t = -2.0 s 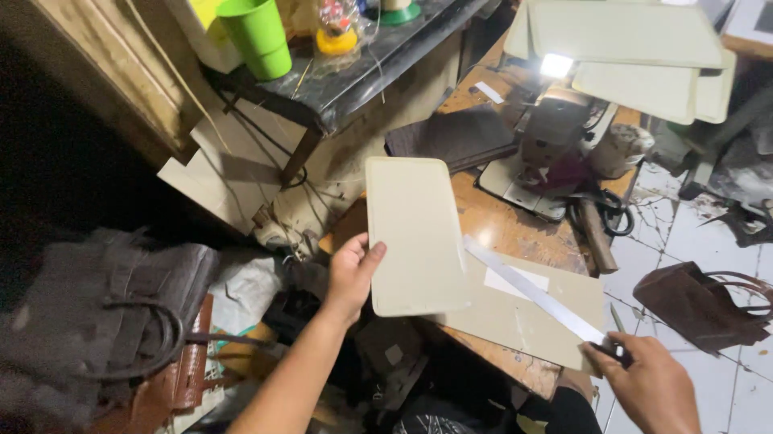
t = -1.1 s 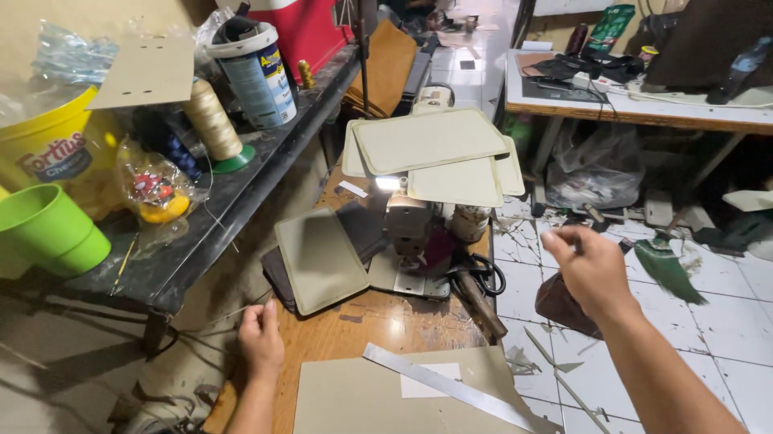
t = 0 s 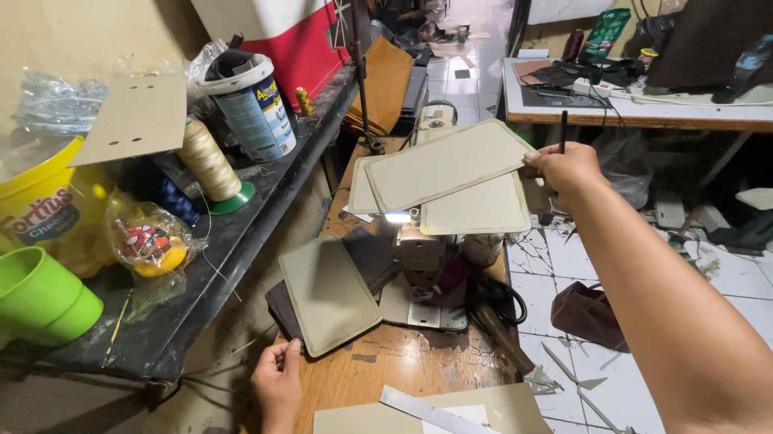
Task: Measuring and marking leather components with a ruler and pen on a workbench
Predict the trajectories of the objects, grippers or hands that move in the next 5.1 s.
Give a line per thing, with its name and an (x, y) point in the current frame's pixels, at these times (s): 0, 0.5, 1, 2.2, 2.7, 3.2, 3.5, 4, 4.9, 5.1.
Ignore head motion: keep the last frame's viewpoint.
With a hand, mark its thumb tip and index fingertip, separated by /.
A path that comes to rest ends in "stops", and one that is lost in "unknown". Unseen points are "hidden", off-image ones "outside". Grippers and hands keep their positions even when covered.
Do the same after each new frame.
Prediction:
beige rounded leather panel: (449, 164) (457, 164) (462, 163) (607, 149) (588, 405) outside outside outside outside outside
steel ruler: (447, 416) (447, 416) (447, 416) (447, 416) (447, 416) (447, 416) (447, 416) outside (546, 424) outside
black pen: (563, 140) (576, 142) (576, 146) outside outside outside outside outside outside outside
left hand: (294, 344)/(293, 349) (297, 345)/(292, 349) (485, 275)/(499, 245) (482, 253)/(489, 211) (389, 415)/(420, 371) outside outside outside outside outside
right hand: (525, 156)/(535, 157) (533, 156)/(540, 158) (536, 155)/(533, 156) (732, 180)/(737, 179) (763, 373)/(724, 333) outside (651, 433)/(567, 425) outside outside outside

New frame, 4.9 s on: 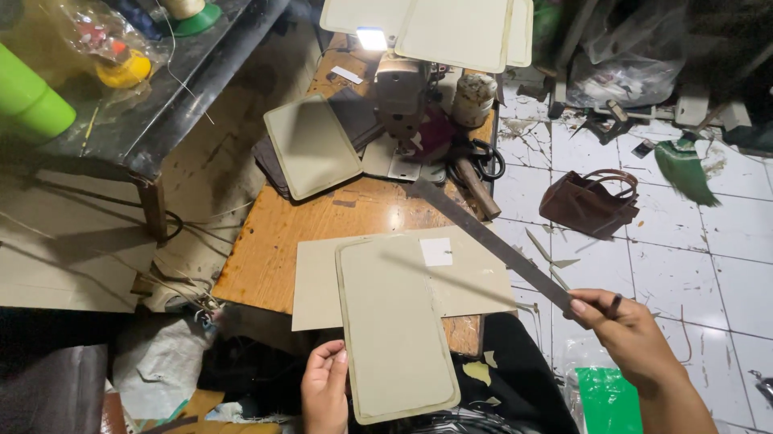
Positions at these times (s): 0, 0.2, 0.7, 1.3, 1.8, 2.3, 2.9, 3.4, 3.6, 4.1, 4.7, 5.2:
beige rounded leather panel: (395, 327) (394, 326) (393, 324) (402, 337) (421, 354) stops
steel ruler: (499, 248) (502, 270) (518, 266) (508, 255) (456, 270) (456, 266) stops
black pen: (614, 306) (610, 317) (615, 297) (612, 279) (545, 253) (532, 244) (528, 245) stops
left hand: (341, 354)/(342, 346) (338, 353)/(340, 348) (305, 357)/(317, 378) (364, 400)/(368, 360) (383, 406)/(377, 362) (363, 340)/(362, 357) (417, 335)/(380, 287) stops
right hand: (575, 306)/(568, 296) (576, 318)/(567, 311) (594, 295)/(589, 297) (581, 275)/(590, 287) (519, 258)/(541, 269) (506, 253)/(531, 244) (504, 253)/(536, 262) (502, 254)/(535, 265) (501, 253)/(537, 264) (503, 254)/(535, 264) (501, 251)/(529, 248) (500, 253)/(526, 255)

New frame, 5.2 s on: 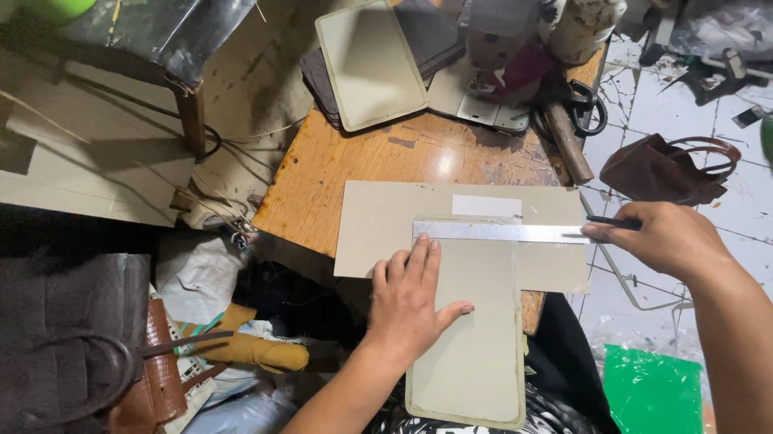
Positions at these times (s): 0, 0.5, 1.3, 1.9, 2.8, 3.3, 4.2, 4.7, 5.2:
black pen: (617, 222) (617, 224) (624, 228) (624, 230) (620, 229) (663, 206) (517, 215) stops
right hand: (585, 228)/(611, 234) (584, 228)/(616, 242) (594, 237)/(617, 233) (593, 236)/(613, 234) (592, 235)/(606, 236) (632, 197)/(645, 201) (477, 218)/(478, 214) stops

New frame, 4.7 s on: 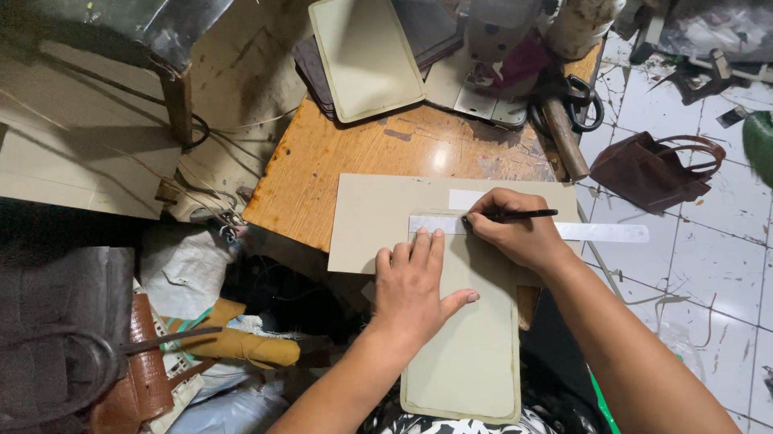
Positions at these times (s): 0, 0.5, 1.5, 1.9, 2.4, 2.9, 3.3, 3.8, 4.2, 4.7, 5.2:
beige rounded leather panel: (461, 316) (461, 316) (461, 316) (461, 316) (461, 316) (461, 316) (461, 316) (464, 317) (461, 325) (392, 237) (452, 304)
steel ruler: (528, 229) (528, 229) (528, 229) (528, 229) (528, 229) (528, 229) (525, 229) (598, 207) (623, 237) (624, 227) (578, 233)
black pen: (513, 215) (512, 213) (510, 212) (508, 213) (509, 212) (537, 207) (600, 238) (683, 284) (696, 319) (701, 309) (699, 281)
left hand: (476, 297)/(437, 233) (477, 297)/(437, 234) (475, 297)/(438, 234) (478, 297)/(440, 234) (479, 297)/(439, 235) (479, 297)/(440, 234) (474, 293)/(437, 234) (466, 284)/(438, 206) (447, 257)/(433, 223) (336, 338)/(317, 285) (411, 367)/(425, 344)
right hand: (471, 218)/(473, 215) (471, 216)/(473, 213) (472, 212)/(473, 210) (472, 213)/(473, 210) (471, 212)/(473, 208) (488, 199)/(479, 208) (580, 239)/(598, 221) (641, 267)/(643, 280) (656, 300)/(653, 313) (658, 290)/(656, 302) (656, 268)/(658, 281)

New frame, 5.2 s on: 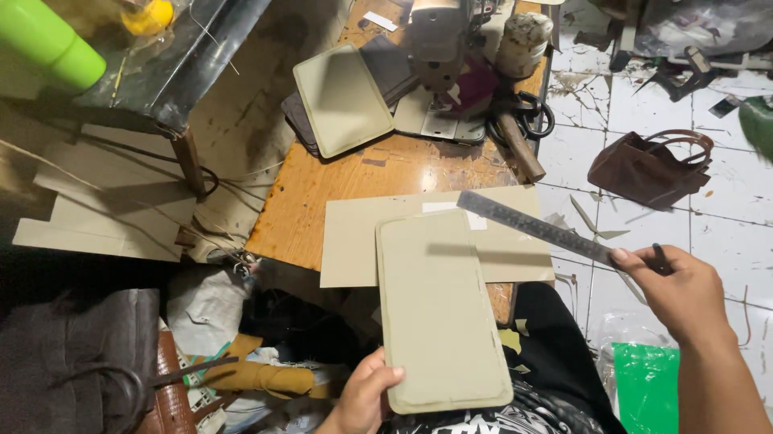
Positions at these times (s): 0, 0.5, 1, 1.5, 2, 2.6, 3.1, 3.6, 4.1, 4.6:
beige rounded leather panel: (441, 311) (457, 338) stops
steel ruler: (541, 229) (493, 243) stops
black pen: (661, 259) (572, 222) (565, 221) stops
left hand: (402, 371)/(416, 350) (415, 382)/(390, 328) (448, 321)/(418, 272) stops
right hand: (619, 252)/(625, 265) (537, 232)/(586, 248) (530, 232)/(581, 248) (531, 232)/(580, 243) (533, 230)/(582, 244) (533, 230)/(578, 246) (533, 231)/(578, 246) (532, 231)/(587, 245) (532, 230)/(585, 245) (532, 229)/(563, 226)

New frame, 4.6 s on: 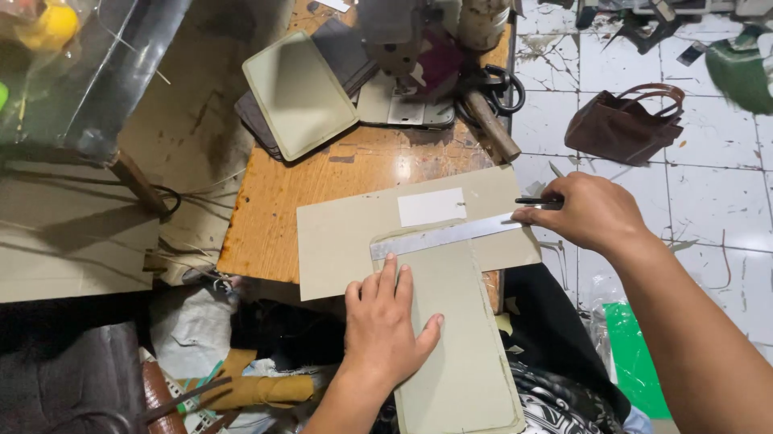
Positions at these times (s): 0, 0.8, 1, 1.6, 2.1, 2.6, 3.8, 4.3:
black pen: (542, 201) (610, 178) (577, 191) (490, 220) (462, 225) stops
right hand: (514, 214)/(545, 205) (609, 147)/(566, 194) (562, 169)/(526, 187) (450, 225)/(447, 216) (432, 232)/(432, 234) (430, 233)/(430, 236) stops

